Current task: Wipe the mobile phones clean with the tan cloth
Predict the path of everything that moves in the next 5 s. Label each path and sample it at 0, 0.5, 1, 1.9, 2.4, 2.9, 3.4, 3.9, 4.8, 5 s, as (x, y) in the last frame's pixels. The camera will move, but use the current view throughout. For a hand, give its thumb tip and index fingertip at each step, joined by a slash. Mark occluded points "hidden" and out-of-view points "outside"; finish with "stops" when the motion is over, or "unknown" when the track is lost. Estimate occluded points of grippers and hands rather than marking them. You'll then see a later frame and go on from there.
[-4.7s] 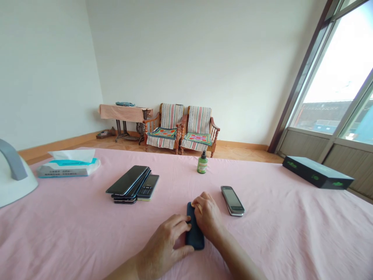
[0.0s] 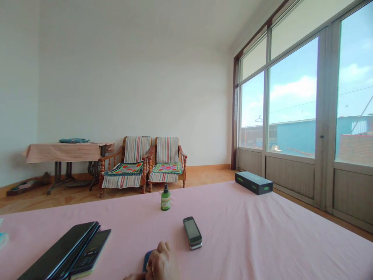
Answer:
right hand: (157, 269)/(148, 268) (151, 264)/(146, 268) (161, 265)/(151, 268) (160, 263)/(149, 270) (157, 266)/(147, 269) (157, 264)/(147, 268) (157, 265)/(149, 270) (158, 265)/(151, 269) stops

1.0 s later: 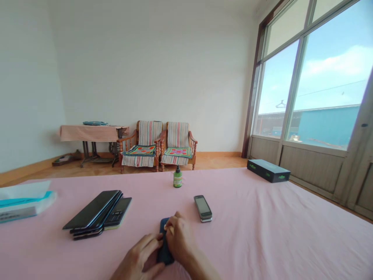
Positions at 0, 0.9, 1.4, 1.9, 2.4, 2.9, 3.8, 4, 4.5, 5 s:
small tan cloth: (166, 227) (167, 228) hidden hidden hidden hidden (169, 227) (166, 227) (177, 220) (173, 221)
right hand: (174, 229)/(166, 230) (174, 228)/(165, 232) (171, 230)/(163, 231) (171, 228)/(163, 230) (171, 229)/(165, 231) (172, 229)/(166, 231) (172, 228)/(167, 232) (173, 227)/(166, 231) (179, 221)/(174, 224) (176, 222)/(170, 226)

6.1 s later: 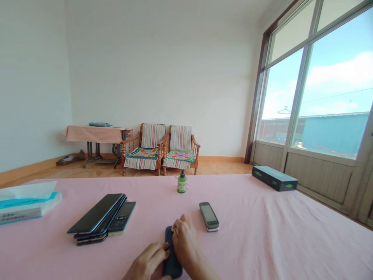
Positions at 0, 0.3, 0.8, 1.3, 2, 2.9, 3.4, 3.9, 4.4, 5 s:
small tan cloth: (174, 229) (175, 230) (182, 227) (172, 230) (173, 242) (170, 253) (171, 269) (175, 266) (178, 232) (176, 272)
left hand: (163, 279)/(174, 257) outside/(175, 260) outside/(174, 260) outside/(174, 262) outside/(170, 231) outside/(173, 239) outside/(173, 242) outside/(174, 242) stops
right hand: (180, 231)/(173, 232) (181, 232)/(173, 234) (184, 227)/(180, 231) (178, 229)/(172, 233) (177, 242)/(172, 252) (178, 257)/(167, 261) (173, 266)/(163, 278) (182, 269)/(170, 277) (180, 232)/(175, 236) (182, 271)/outside

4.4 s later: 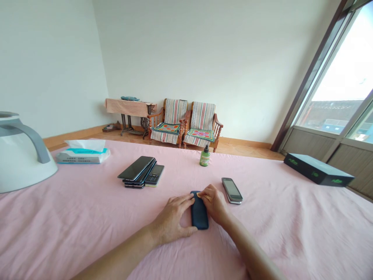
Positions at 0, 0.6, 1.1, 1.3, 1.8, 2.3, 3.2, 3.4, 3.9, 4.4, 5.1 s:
small tan cloth: (200, 195) (200, 223) (196, 227) (199, 227) (200, 211) (201, 210) (211, 208) (209, 209) (201, 195) (200, 194) (200, 197)
right hand: (203, 195)/(197, 198) (205, 224)/(197, 232) (201, 232)/(195, 239) (204, 233)/(196, 240) (203, 211)/(195, 213) (206, 213)/(199, 214) (204, 200)/(203, 204) (204, 203)/(201, 204) (203, 197)/(197, 197) stops

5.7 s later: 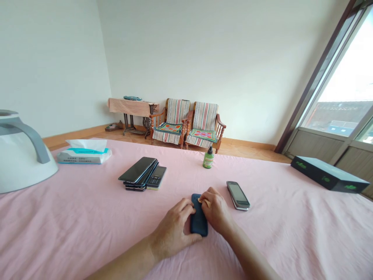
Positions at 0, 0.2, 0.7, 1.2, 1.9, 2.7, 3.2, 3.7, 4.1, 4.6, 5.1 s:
dark blue keypad phone: (199, 215) (198, 214) (199, 214) (199, 215) (198, 214) (199, 215) (199, 211) (199, 212) (199, 212) (197, 212) (190, 201)
small tan cloth: (202, 201) (199, 196) (198, 196) (196, 199) (195, 196) (201, 202) (204, 204) (203, 198) (200, 198) (204, 205) (207, 193)
left hand: (199, 240)/(201, 218) (198, 239)/(201, 218) (198, 240)/(200, 219) (200, 241)/(200, 218) (199, 240)/(201, 218) (197, 239)/(200, 216) (195, 229)/(199, 212) unknown
right hand: (205, 201)/(198, 202) (204, 198)/(197, 200) (203, 197)/(195, 200) (200, 198)/(193, 201) (201, 199)/(193, 200) (204, 201)/(197, 202) (204, 202)/(198, 202) (203, 200)/(196, 199) (201, 199)/(193, 199) (204, 204)/(198, 205) (202, 191)/(197, 191)

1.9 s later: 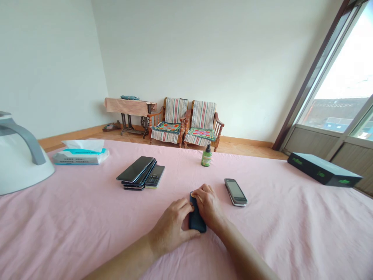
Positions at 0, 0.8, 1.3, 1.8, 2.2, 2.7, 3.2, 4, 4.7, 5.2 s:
dark blue keypad phone: (197, 212) (198, 213) (198, 209) (197, 210) (197, 210) (195, 210) (189, 199) stops
small tan cloth: (194, 194) (200, 200) (202, 202) (202, 196) (198, 196) (202, 203) (205, 191) (196, 200) (193, 203) (200, 192)
left hand: (198, 237)/(199, 215) (195, 236)/(198, 214) (194, 227)/(197, 210) unknown
right hand: (199, 197)/(192, 198) (202, 200)/(196, 201) (203, 200)/(196, 201) (202, 198)/(195, 197) (199, 198)/(192, 197) (202, 202)/(197, 203) (200, 189)/(195, 189) (195, 201)/(188, 199) (194, 201)/(188, 199) (201, 195)/(197, 192)

